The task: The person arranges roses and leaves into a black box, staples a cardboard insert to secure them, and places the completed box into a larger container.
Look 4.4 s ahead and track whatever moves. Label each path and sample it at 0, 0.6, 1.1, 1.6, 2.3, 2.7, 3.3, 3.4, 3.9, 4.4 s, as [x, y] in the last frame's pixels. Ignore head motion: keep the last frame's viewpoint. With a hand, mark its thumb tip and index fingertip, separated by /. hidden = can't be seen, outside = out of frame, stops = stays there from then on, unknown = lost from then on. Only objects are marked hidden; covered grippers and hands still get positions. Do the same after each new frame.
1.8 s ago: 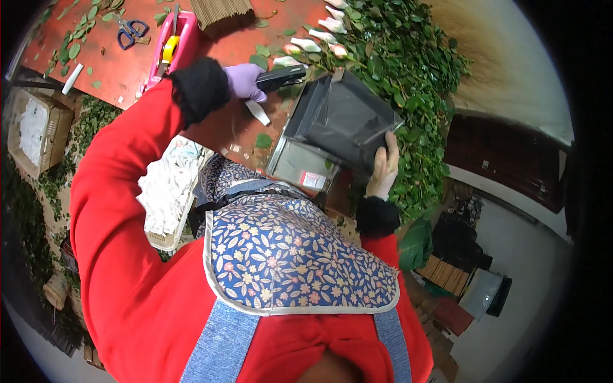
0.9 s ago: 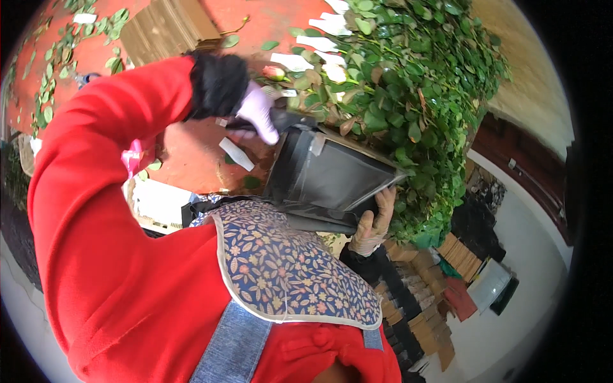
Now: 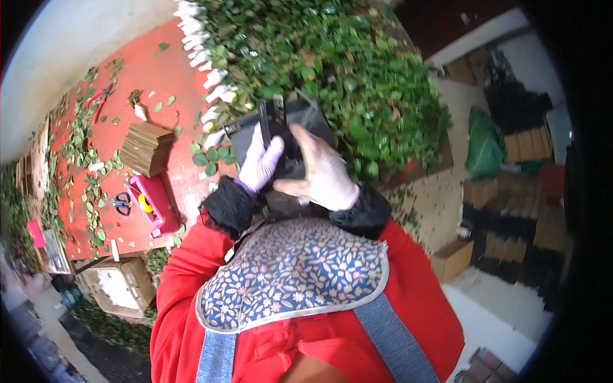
black stapler: [273, 124] [364, 155] [357, 151] [349, 145] [337, 150] [365, 135] [271, 165] [272, 160] stops
left hand: [281, 141]/[277, 122] [295, 168]/[287, 119] [295, 165]/[294, 132] [294, 169]/[291, 134] [297, 172]/[291, 135] [299, 169]/[292, 135] [277, 155]/[280, 141] [278, 145]/[279, 136] stops
right hand: [284, 178]/[303, 123] [360, 177]/[341, 157] [367, 174]/[358, 150] [364, 163]/[354, 147] [349, 164]/[348, 147] [365, 153]/[370, 145] [312, 185]/[334, 154] [317, 170]/[328, 151] [355, 117]/[354, 118] [338, 128]/[339, 113]

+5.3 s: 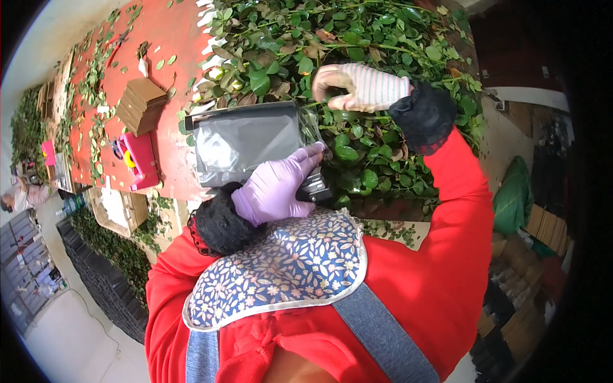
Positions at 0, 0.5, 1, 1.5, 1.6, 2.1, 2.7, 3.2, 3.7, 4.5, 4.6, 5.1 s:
black stapler: [314, 184] [294, 135] [323, 174] [329, 204] [328, 198] [167, 142] [141, 153] stops
strip of clear tape: hidden hidden hidden hidden hidden hidden [128, 205] [160, 217] [192, 194] [311, 139] [313, 139] [308, 136]
left hand: [310, 207]/[322, 154] [313, 159]/[298, 98] [326, 200]/[330, 139] [322, 222]/[333, 174] [313, 221]/[325, 171] [177, 139]/[166, 142] [134, 223]/[138, 223] [173, 252]/[176, 254] [212, 225]/[219, 221] [312, 191]/[315, 199] [313, 190]/[316, 198] [318, 184]/[324, 190]
right hand: [334, 110]/[323, 99] [307, 110]/[296, 108] [328, 110]/[328, 101] [318, 145]/[309, 104] [324, 144]/[309, 103] [281, 129]/[271, 79] [185, 242]/[185, 225] [145, 173]/[149, 182] [165, 159]/[174, 152] [301, 80]/[297, 77] [300, 78]/[298, 73] [323, 181]/[320, 165]

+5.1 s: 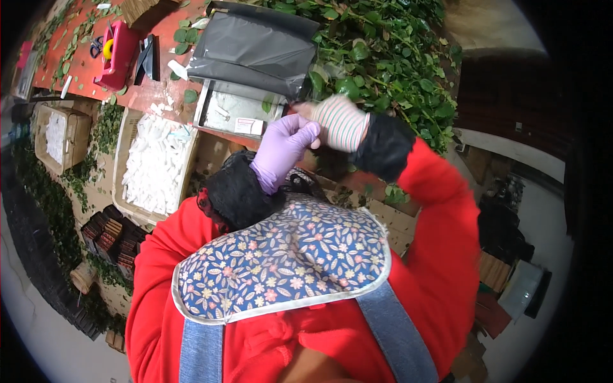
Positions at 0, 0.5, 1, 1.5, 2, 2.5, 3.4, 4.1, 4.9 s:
rose bouquet in black wrap: [263, 53] [263, 53] [263, 53] [263, 53] [263, 53] [263, 53] [263, 53] [225, 72] [237, 113]
strip of clear tape: [314, 91] [306, 90] [297, 86] hidden hidden hidden hidden hidden hidden
strip of clear tape: hidden hidden hidden hidden [111, 69] [112, 128] [235, 58] hidden hidden
left hand: [316, 125]/[317, 133] [291, 120]/[286, 132] [282, 115]/[278, 113] [192, 109]/[190, 107] [108, 74]/[116, 79] [110, 155]/[115, 156] [166, 82]/[163, 70] [136, 47]/[134, 26] [85, 175]/[86, 86]
right hand: [309, 135]/[309, 123] [322, 114]/[315, 105] [317, 116]/[312, 105] [305, 161]/[290, 148] [163, 152]/[162, 138] [112, 88]/[114, 99] [318, 58]/[338, 54] [288, 115]/[277, 102] [331, 182]/[329, 142]

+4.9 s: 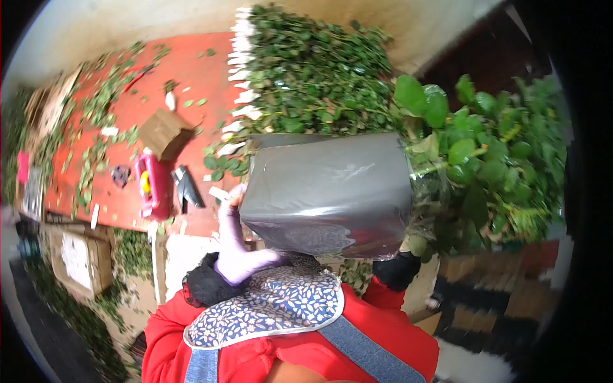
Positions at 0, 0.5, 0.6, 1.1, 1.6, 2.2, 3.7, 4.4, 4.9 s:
rose bouquet in black wrap: [350, 196] [197, 238] [185, 265] [216, 351] [225, 382] [258, 380] hidden hidden hidden
black corrugated sheet with clear film: hidden hidden hidden hidden hidden hidden hidden [258, 308] [312, 363]
left hand: [277, 253]/[240, 190] [227, 331]/[155, 306] [217, 342]/[165, 340] outside outside [260, 355]/[261, 354] [244, 304]/[246, 302] [211, 301]/[210, 296] outside/[307, 336]
right hand: [397, 214]/[384, 198] [207, 219]/[199, 214] [179, 247]/[174, 243] [189, 359]/[187, 358] outside [243, 301]/[243, 284] [300, 224]/[303, 223] [275, 312]/[275, 311] [305, 372]/[310, 373]

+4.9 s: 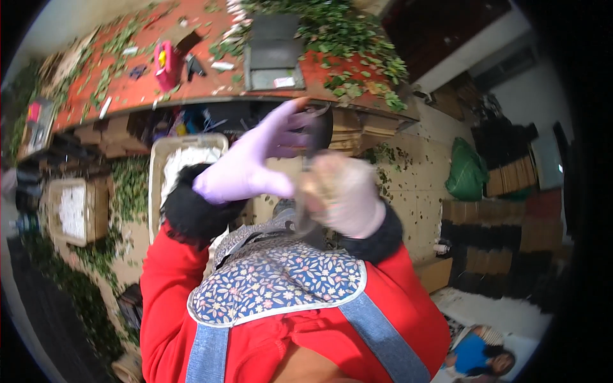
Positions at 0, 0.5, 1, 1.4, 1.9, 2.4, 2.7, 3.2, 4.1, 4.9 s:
black corrugated sheet with clear film: [318, 139] [248, 148] [278, 174] [332, 78] [302, 37] [303, 45] [299, 48] [296, 89] [310, 118] [300, 121]
left hand: [296, 186]/[304, 103] [195, 168]/[215, 151] [142, 176]/[137, 163] [188, 138]/[185, 124] [255, 83]/[250, 74] [294, 123]/[315, 124] [248, 122]/[255, 104] [255, 130]/[265, 130] [265, 149]/[279, 121] [208, 51]/[186, 51]
right hand: [315, 185]/[324, 189] [307, 184]/[316, 182] [348, 201]/[337, 187] [427, 78]/[408, 64] [288, 43]/[278, 31] [306, 104]/[291, 98] [296, 132]/[282, 120] [286, 146]/[278, 120] [365, 125]/[368, 121] [294, 160]/[286, 128]

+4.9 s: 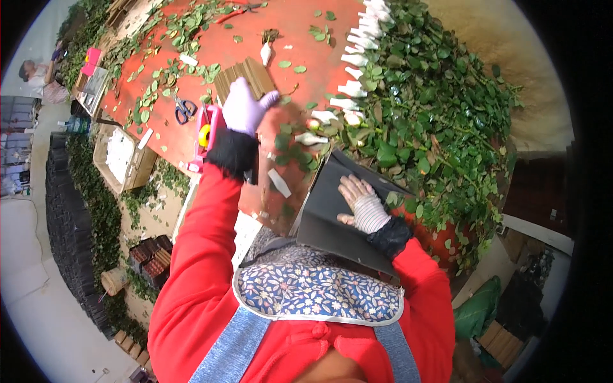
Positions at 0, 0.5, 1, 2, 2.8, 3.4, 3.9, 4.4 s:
brown cardboard insert: [247, 77] [251, 74] [347, 194] [333, 190] [332, 200] [318, 220] stops
brown cardboard insert: hidden [279, 78] [293, 78] stops
leafy rose with white bud sleeve: hidden hidden hidden hidden hidden hidden [396, 122] [428, 113]
left hand: [276, 96]/[251, 89] [238, 85]/[239, 81] [332, 192]/[334, 193] [314, 197]/[315, 189] [326, 186]/[325, 181] [336, 131]/[354, 123] [378, 150]/[379, 138] [336, 73]/[335, 68]
right hand: [341, 217]/[341, 185] [340, 217]/[340, 185] [347, 212]/[347, 182] [337, 217]/[342, 182] [424, 141]/[421, 130] [404, 174]/[405, 173] [397, 117]/[401, 112] [437, 127]/[438, 129]

